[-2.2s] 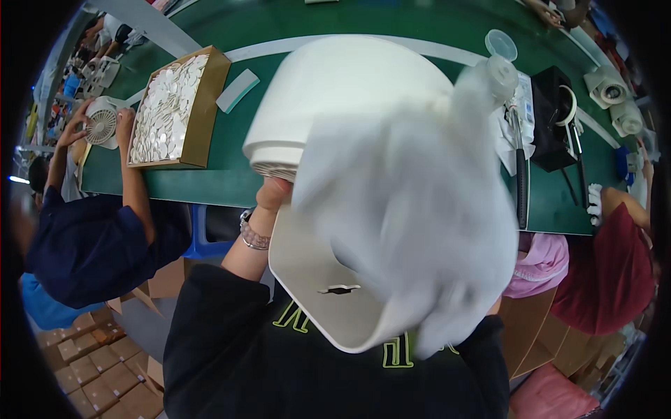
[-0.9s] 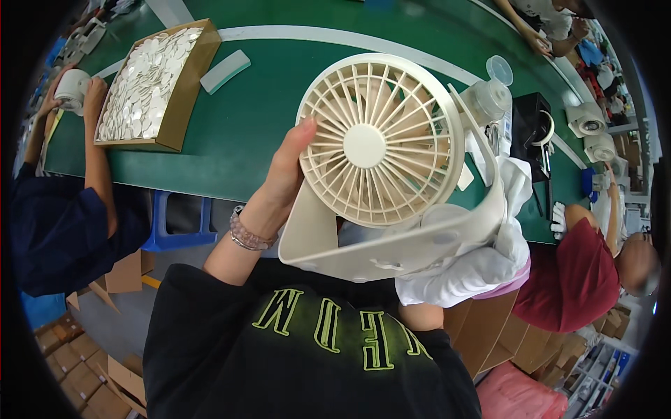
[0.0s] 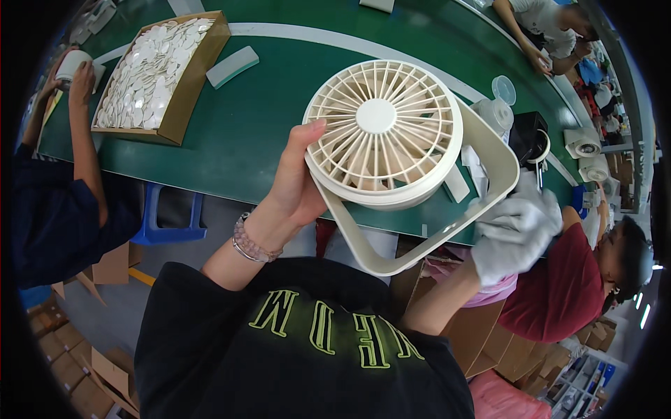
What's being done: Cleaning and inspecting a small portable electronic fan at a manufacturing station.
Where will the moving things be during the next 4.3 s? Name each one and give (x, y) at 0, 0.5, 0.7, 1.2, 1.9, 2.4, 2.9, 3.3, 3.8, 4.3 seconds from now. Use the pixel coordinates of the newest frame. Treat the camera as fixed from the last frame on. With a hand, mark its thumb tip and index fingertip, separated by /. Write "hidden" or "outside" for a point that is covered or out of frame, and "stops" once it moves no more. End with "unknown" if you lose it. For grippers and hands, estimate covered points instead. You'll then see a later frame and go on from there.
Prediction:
cream portable fan: (398, 157) (392, 136) (372, 121) (415, 166) (376, 205) (383, 143) (300, 117) (339, 150) (375, 167) (386, 170)
white wiping cloth: (519, 220) (470, 198) (470, 134) (526, 144) (453, 212) (480, 120) (431, 188) (456, 166) (450, 204) hidden
left hand: (321, 119)/(358, 117) (324, 107)/(366, 113) (306, 95)/(349, 101) (318, 145)/(297, 80) (378, 217)/(365, 135) (356, 205)/(324, 107) (199, 158)/(223, 106) (218, 125)/(262, 96) (268, 105)/(313, 99) (267, 124)/(327, 113)
right hand: (502, 198)/(499, 177) (426, 243)/(459, 194) (420, 188)/(435, 147) (520, 140)/(515, 132) (425, 149)/(496, 44) (402, 54)/(410, 39) (397, 206)/(440, 176) (418, 161)/(427, 114) (460, 184)/(467, 154) (441, 189)/(445, 169)

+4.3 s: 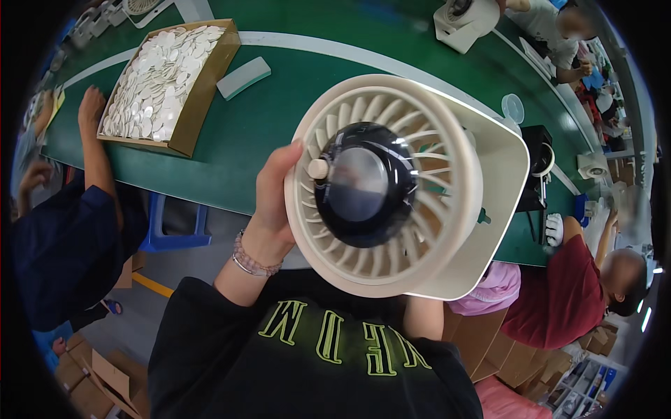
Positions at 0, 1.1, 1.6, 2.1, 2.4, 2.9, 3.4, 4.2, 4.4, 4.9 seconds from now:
cream portable fan: (398, 189) (394, 179) (406, 231) (418, 189) (426, 157) (448, 163) (426, 164) (468, 83) (486, 28) outside
white wiping cloth: hidden (449, 259) (493, 168) (498, 211) (481, 186) (519, 186) (503, 177) (453, 176) (441, 102) (423, 51)
left hand: (287, 144)/(345, 133) (337, 184)/(347, 118) (346, 137)/(399, 166) (351, 155)/(388, 165) (325, 214)/(308, 109) (397, 228)/(341, 102) (397, 242)/(315, 109) (401, 148)/(454, 138) (421, 103)/(431, 49) (404, 35)/outside
right hand: (449, 205)/(453, 185) (415, 281)/(412, 253) (459, 233)/(483, 169) (503, 189)/(500, 154) (509, 161)/(518, 131) (536, 159)/(517, 140) (512, 143)/(492, 123) (498, 145)/(493, 121) (456, 94)/(480, 90) (438, 25)/(442, 21)

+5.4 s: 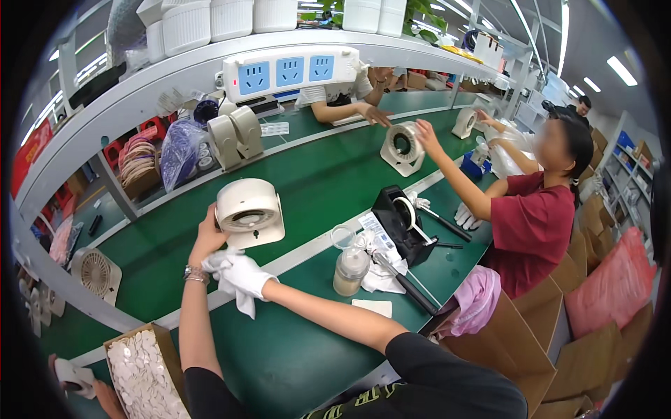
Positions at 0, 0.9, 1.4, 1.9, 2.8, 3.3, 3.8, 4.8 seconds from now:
cream portable fan: (250, 213) (283, 216) stops
white wiping cloth: (233, 278) (254, 293) (252, 292) (260, 322) (304, 300) (311, 326) (315, 318) (315, 329)
left hand: (233, 231)/(219, 204) (241, 256)/(236, 236) (291, 331)/(289, 320) (330, 333)/(326, 338) (365, 376)/(353, 366) (386, 379)/(387, 378) (304, 356)/(296, 354) (261, 335)/(274, 319)
right hand: (223, 265)/(217, 267) (251, 300)/(242, 295) (264, 327)/(258, 314) (270, 340)/(267, 321) (337, 293)/(310, 285) (368, 303)/(322, 291) (374, 298)/(328, 287) (322, 327)/(267, 328)

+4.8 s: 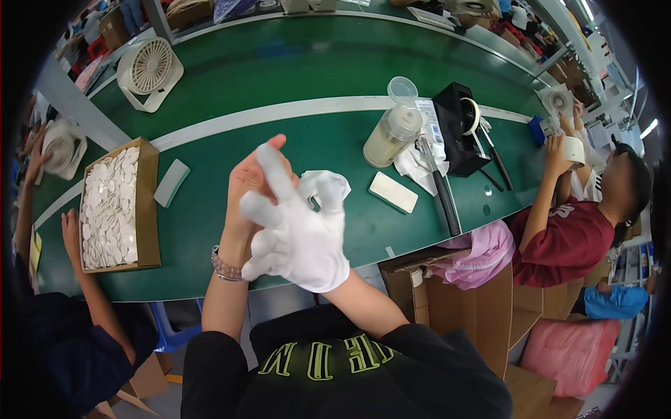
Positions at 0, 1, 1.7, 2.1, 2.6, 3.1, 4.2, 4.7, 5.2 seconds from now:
cream portable fan: (150, 73) (150, 73) (150, 73) (150, 73) (150, 73) (150, 73) (150, 73) (209, 50) (274, 134)
white wiping cloth: (323, 189) (323, 189) (323, 189) (323, 189) (323, 189) (323, 189) (323, 189) (284, 216) (354, 205)
left hand: (256, 160)/(281, 149) (289, 233)/(316, 228) (245, 195)/(300, 155) (283, 194)/(294, 172) (329, 211)/(324, 171) (294, 177)/(309, 179) (274, 144)/(254, 105) (210, 51)/(173, 48) (234, 128)/(219, 106)
right hand: (337, 173)/(268, 145) (321, 200)/(306, 205) (384, 156)/(333, 108) (387, 150)/(343, 101) (387, 166)/(349, 99) (366, 187)/(334, 118) (335, 177)/(336, 140) (302, 214)/(294, 189) (352, 206)/(343, 196)

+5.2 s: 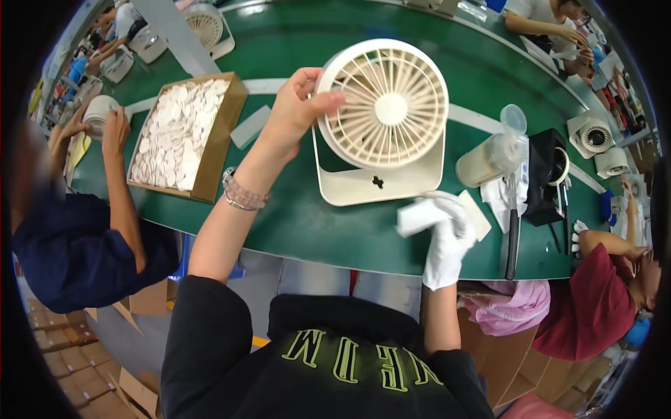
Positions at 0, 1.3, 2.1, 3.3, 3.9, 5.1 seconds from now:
cream portable fan: (382, 117) (382, 177) (379, 190) (377, 164) (370, 160) (373, 186)
white wiping cloth: (430, 215) (534, 199) (510, 141) (521, 153) (414, 154) (416, 152)
left hand: (344, 97)/(328, 70) (340, 231)/(354, 147) (327, 235)/(336, 145) (347, 234)/(346, 133) (377, 230)/(371, 144) (366, 244)/(369, 164)
right hand: (430, 215)/(426, 202) (544, 194)/(557, 183) (521, 166)/(524, 147) (525, 166)/(523, 162) (432, 210)/(433, 169) (411, 203)/(407, 171)

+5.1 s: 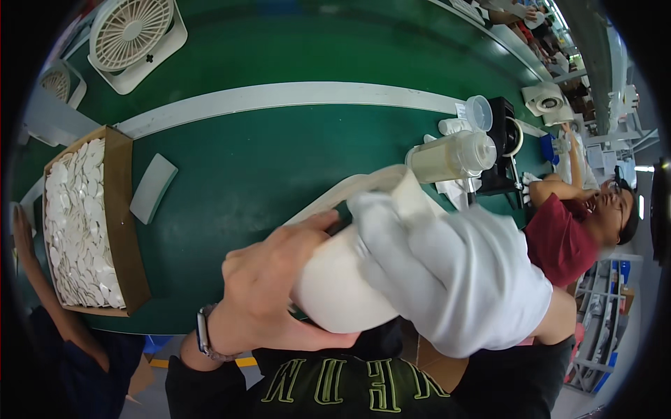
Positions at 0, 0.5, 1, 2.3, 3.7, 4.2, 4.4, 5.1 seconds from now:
cream portable fan: (351, 262) (378, 252) (370, 254) (378, 264) (373, 269) (386, 272) (389, 274) (386, 280)
white wiping cloth: (435, 257) (477, 313) (491, 283) (453, 226) (484, 244) (510, 262) (535, 238) (482, 149)
white and green buffing block: (442, 216) (442, 216) (442, 216) hidden hidden (441, 287) (498, 261) (422, 140)
left hand: (358, 319)/(339, 234) (359, 316)/(342, 223) (361, 322)/(339, 227) (366, 320)/(371, 206) (397, 312)/(398, 233) (398, 315)/(400, 226) (397, 318)/(397, 225) (374, 333)/(405, 193)
right hand: (406, 273)/(398, 244) (432, 324)/(425, 297) (449, 311)/(461, 281) (429, 239)/(441, 208) (444, 298)/(434, 274) (474, 313)/(469, 282) (487, 297)/(502, 256) (449, 209)/(449, 158)

